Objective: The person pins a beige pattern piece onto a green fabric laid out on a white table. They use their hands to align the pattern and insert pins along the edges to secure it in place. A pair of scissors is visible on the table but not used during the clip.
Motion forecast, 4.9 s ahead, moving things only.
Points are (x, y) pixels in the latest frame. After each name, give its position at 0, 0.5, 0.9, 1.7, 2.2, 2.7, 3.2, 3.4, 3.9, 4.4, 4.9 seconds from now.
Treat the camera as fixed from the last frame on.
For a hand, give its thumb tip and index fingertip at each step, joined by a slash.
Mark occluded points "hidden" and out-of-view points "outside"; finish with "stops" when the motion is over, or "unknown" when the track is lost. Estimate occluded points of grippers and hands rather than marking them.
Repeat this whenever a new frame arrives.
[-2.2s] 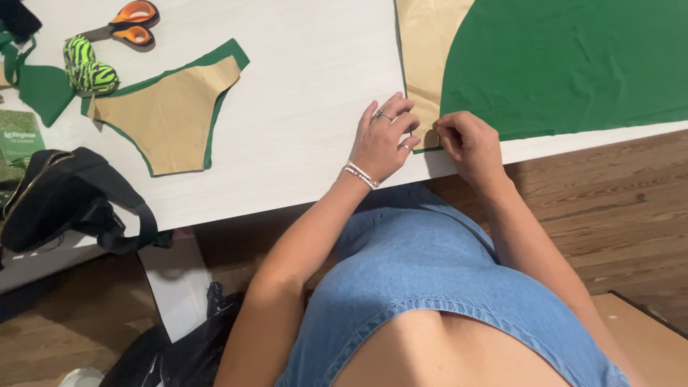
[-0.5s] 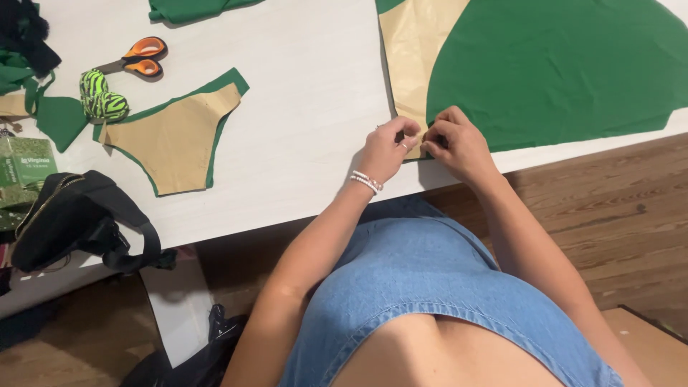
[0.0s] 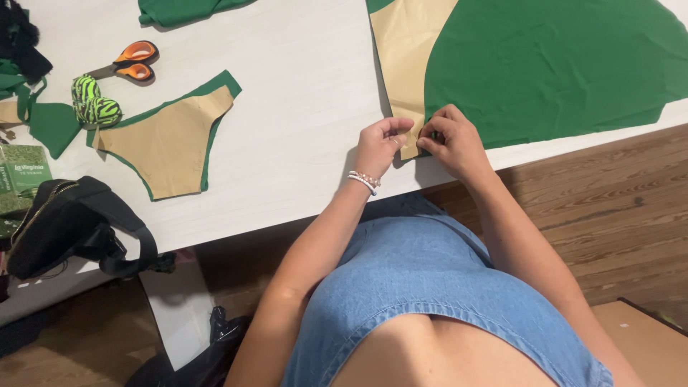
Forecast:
left hand: (404, 138)/(410, 121) (403, 137)/(410, 119) (401, 138)/(408, 118) (406, 106)/(409, 75) (402, 78)/(402, 46) (398, 79)/(399, 46) (377, 95)/(382, 68) (271, 107)/(270, 91) (94, 122)/(91, 112) (99, 106)/(95, 105) (64, 86)/(57, 83)
right hand: (420, 142)/(424, 139) (416, 139)/(421, 139) (419, 136)/(423, 132) (413, 165)/(399, 147) (420, 97)/(416, 76) (409, 27)/outside (413, 26)/outside outside (344, 94)/(339, 90) (344, 136)/(339, 129) (419, 152)/(416, 144)

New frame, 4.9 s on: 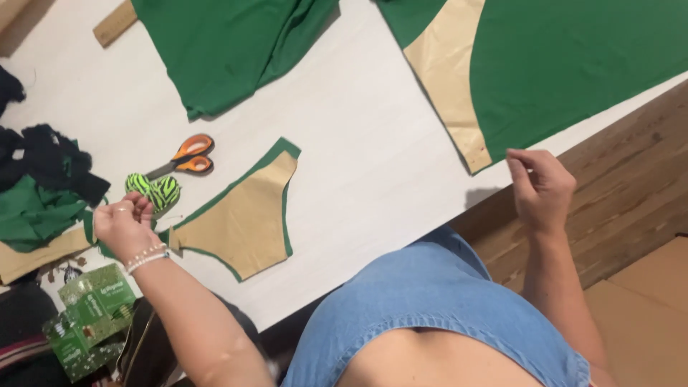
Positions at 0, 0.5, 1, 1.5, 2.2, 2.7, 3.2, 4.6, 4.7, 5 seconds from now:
narrow beige paper pattern piece: (443, 71) (443, 71) (443, 71) (443, 71) (432, 64) (427, 68) (428, 68) (429, 63) (423, 60) (439, 47)
left hand: (138, 200)/(132, 199) (460, 176)/(461, 163) (469, 113)/(468, 103) (438, 106)/(440, 85) (427, 105)/(424, 73) (421, 92)/(411, 69) (421, 90)/(412, 71) (393, 52)/(401, 43) (388, 51)/(402, 44) (406, 70)/(412, 53)
right hand: (511, 158)/(508, 151) (479, 182)/(480, 174) (485, 144)/(481, 140) (466, 21)/(465, 4) (433, 53)/(436, 53) (434, 65)/(441, 63) (431, 69)/(437, 70) (431, 62)/(428, 57) (427, 65)/(421, 63) (417, 65)/(417, 62)

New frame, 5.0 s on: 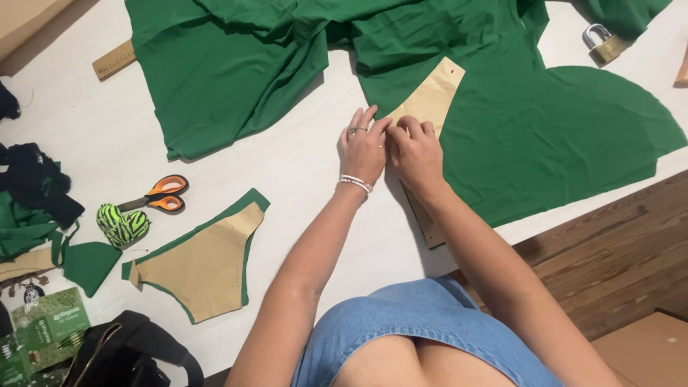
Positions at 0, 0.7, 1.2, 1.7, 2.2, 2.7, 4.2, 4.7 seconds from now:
orange-handled scissors: (158, 197) (158, 197) (158, 197) (158, 197) (158, 197) (158, 197) (150, 166) (309, 281)
left hand: (382, 135)/(389, 120) (406, 90)/(420, 74) (433, 81)/(440, 58) (438, 80)/(450, 73) (443, 71)/(443, 72) (337, 196)/(340, 180) (143, 174)/(145, 166) (297, 283)/(312, 258)
right hand: (390, 134)/(390, 132) (391, 137)/(391, 128) (390, 133)/(395, 127) (392, 131)/(399, 132) (394, 125)/(405, 131) (396, 139)/(397, 133) (317, 279)/(318, 279) (342, 299)/(330, 285)

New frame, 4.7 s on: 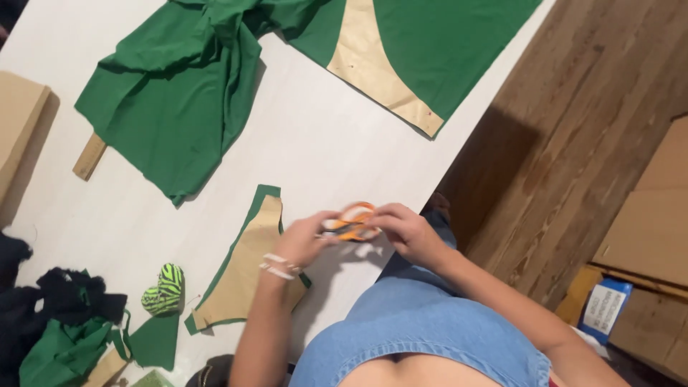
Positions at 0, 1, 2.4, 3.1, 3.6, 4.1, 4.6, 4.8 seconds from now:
orange-handled scissors: (348, 226) (562, 108) (512, 132) (513, 123) (518, 127) (507, 133) (438, 148) (440, 153)
left hand: (340, 240)/(340, 214) (401, 110)/(377, 83) (356, 55)/(340, 32) (352, 16)/outside (354, 18)/outside (359, 78)/(345, 52) (372, 154)/(357, 135) (371, 146)/(354, 127)
right hand: (385, 228)/(368, 221) (565, 127)/(563, 97) (510, 155)/(513, 131) (508, 148)/(517, 127) (511, 154)/(522, 132) (503, 159)/(512, 127) (449, 179)/(443, 142) (449, 184)/(445, 145)

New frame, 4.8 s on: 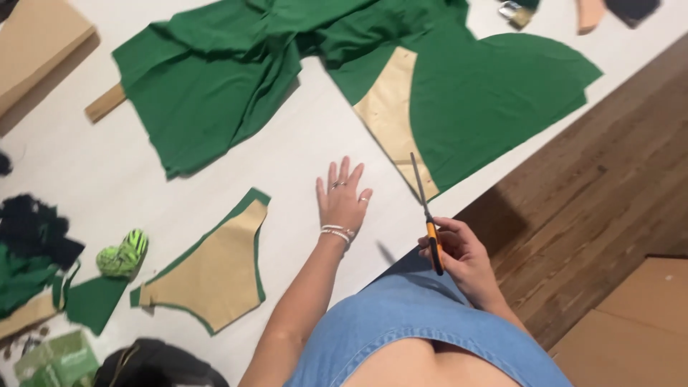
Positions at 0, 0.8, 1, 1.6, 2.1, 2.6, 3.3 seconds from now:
orange-handled scissors: (429, 224) (432, 212) (444, 208) (421, 220) (421, 209) stops
left hand: (370, 190)/(362, 167) (359, 190)/(348, 163) (362, 182)/(350, 155) (358, 179)/(349, 154) (358, 177)/(349, 153) (358, 177)/(349, 153) (360, 183)/(350, 155)
right hand: (428, 254)/(436, 217) (430, 238)/(434, 205) (442, 237)/(444, 205) (421, 244)/(423, 206) (424, 232)/(421, 206) stops

